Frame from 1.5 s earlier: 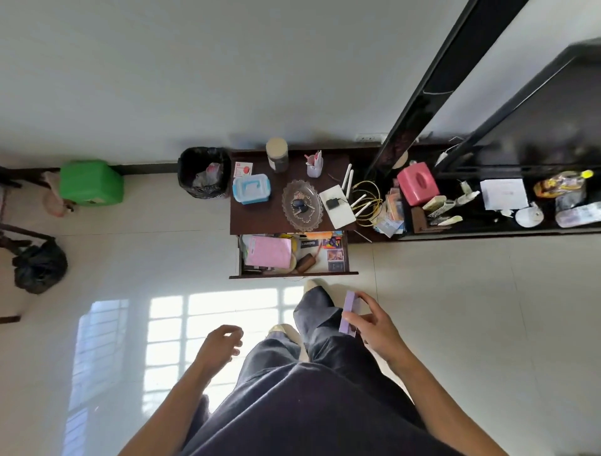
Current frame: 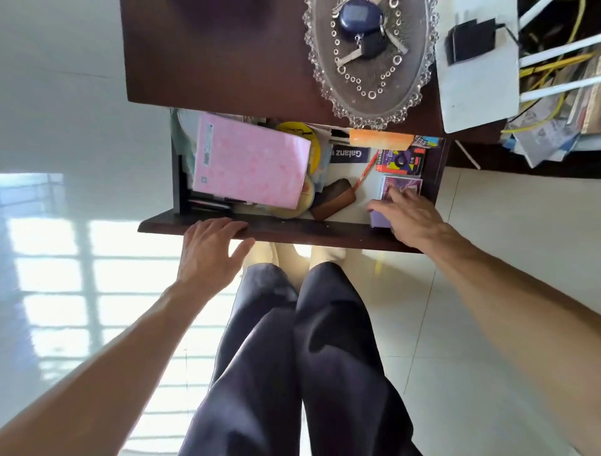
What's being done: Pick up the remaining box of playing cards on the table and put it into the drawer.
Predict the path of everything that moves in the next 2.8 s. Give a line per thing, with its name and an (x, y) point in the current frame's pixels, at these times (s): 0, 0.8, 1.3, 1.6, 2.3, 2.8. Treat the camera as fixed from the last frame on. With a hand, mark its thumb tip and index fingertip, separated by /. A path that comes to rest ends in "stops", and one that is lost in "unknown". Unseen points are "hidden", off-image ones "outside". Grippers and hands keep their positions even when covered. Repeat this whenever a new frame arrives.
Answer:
purple playing card box: (385, 216) (456, 172) stops
dark wooden drawer: (299, 188) (299, 188) (299, 188) (310, 192) (315, 172) (319, 148)
left hand: (251, 239)/(243, 224) (248, 231)/(238, 217) (203, 243)/(211, 249) (195, 228)/(209, 232) (197, 197)/(211, 199) (199, 136)/(211, 141)
right hand: (398, 223)/(368, 206) (375, 210)/(381, 203) (421, 260)/(407, 263) (422, 253)/(401, 246) (406, 218)/(404, 210) (408, 176)/(415, 169)

